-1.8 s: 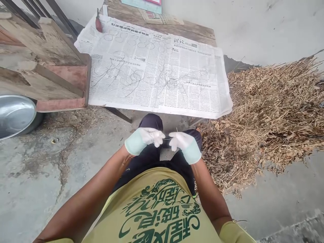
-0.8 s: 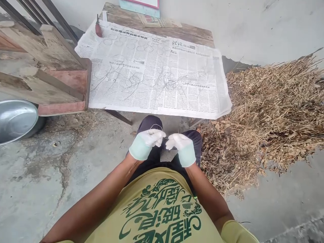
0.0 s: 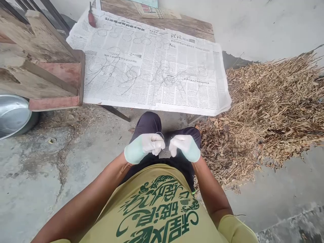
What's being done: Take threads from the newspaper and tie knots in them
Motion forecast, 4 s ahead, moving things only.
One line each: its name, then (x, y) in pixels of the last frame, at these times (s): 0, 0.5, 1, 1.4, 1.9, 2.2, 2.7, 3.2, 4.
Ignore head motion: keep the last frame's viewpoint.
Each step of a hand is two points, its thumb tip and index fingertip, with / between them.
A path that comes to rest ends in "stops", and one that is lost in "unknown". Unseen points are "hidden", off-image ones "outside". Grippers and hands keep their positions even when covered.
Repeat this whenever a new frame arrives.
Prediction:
thin wire thread: (164, 138) (163, 141) (164, 135) (165, 132) (163, 134) (164, 134) (165, 137) (162, 136) (163, 133)
left hand: (167, 144)/(159, 149) (164, 136)/(160, 142) (166, 140)/(166, 145) (163, 137)/(168, 139) (166, 141)/(164, 151) (165, 139)/(168, 147) (168, 142)/(161, 152) (167, 142)/(161, 148) (166, 136)/(164, 143)
right hand: (171, 140)/(170, 150) (176, 137)/(167, 145) (173, 138)/(171, 147) (175, 135)/(171, 146) (172, 139)/(171, 148) (175, 135)/(174, 146) (170, 138)/(173, 149) (166, 142)/(162, 147) (168, 137)/(165, 142)

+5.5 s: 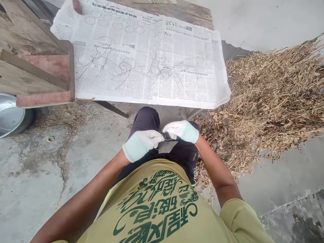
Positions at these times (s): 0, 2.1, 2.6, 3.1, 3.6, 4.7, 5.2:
thin wire thread: (165, 138) (164, 137) (161, 136) (162, 132) (160, 131) (148, 122) (148, 127)
right hand: (169, 131)/(163, 133) (165, 127)/(160, 130) (164, 127)/(159, 131) (165, 120)/(159, 124) (163, 120)/(156, 122) (161, 131)/(156, 131) (161, 131)/(155, 131)

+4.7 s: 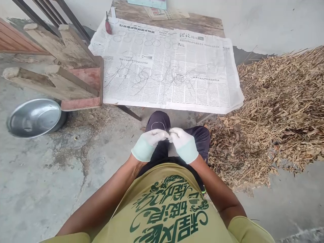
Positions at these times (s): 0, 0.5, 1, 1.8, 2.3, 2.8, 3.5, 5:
thin wire thread: (162, 125) (162, 130) (165, 131) (165, 129) (168, 135) (168, 135) (170, 133) (164, 128)
left hand: (167, 132)/(168, 135) (167, 138)/(167, 143) (170, 138)/(170, 134) (173, 141)/(173, 137) (164, 137)/(164, 125) (165, 138)/(161, 142) (160, 137)/(163, 128) (166, 133)/(166, 133)
right hand: (173, 134)/(168, 135) (174, 134)/(168, 134) (175, 132)/(171, 130) (174, 136)/(172, 137) (175, 132)/(170, 132) (176, 131)/(170, 132) (177, 130)/(172, 129) (171, 136)/(167, 135)

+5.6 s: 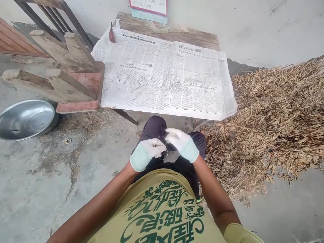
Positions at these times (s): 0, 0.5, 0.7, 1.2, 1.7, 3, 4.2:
thin wire thread: (165, 146) (163, 154) (163, 154) (161, 139) (160, 143) (158, 144) (167, 134)
left hand: (165, 148)/(164, 150) (162, 156)/(162, 158) (163, 154)/(161, 156) (165, 141)/(163, 144) (155, 132)/(160, 133) (159, 133)/(161, 136) (146, 125)/(156, 130)
right hand: (169, 138)/(164, 132) (162, 148)/(164, 149) (164, 142)/(162, 143) (163, 145)/(163, 151) (163, 144)/(165, 152) (153, 153)/(156, 157) (175, 138)/(175, 144)

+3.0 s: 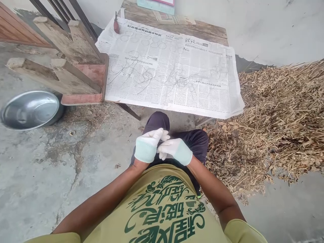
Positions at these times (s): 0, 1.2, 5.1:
thin wire thread: (162, 140) (171, 130) hidden
left hand: (163, 129)/(165, 132) (151, 121)/(160, 126) unknown
right hand: (157, 149)/(159, 153) (179, 134)/(179, 141) (214, 50)/(216, 55)

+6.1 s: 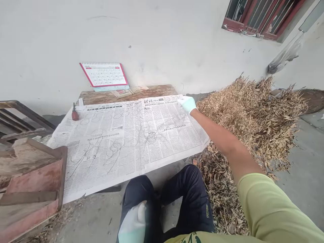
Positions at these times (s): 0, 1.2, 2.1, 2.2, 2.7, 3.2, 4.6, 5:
thin wire thread: hidden (158, 170) (158, 184) (156, 169) (159, 172) (157, 177) (158, 209) (153, 222)
left hand: (143, 206)/(148, 204) (153, 172)/(154, 163) (158, 198)/(162, 196) (139, 186)/(155, 187) (160, 179)/(161, 175) (155, 179)/(155, 175) (157, 206)/(153, 214) (147, 223)/(144, 226)
right hand: (179, 101)/(179, 103) (165, 174)/(170, 180) (163, 173)/(156, 176) (166, 168)/(159, 169) (163, 168)/(157, 164) (161, 173)/(156, 174) (162, 187)/(160, 198) (167, 195)/(167, 206)

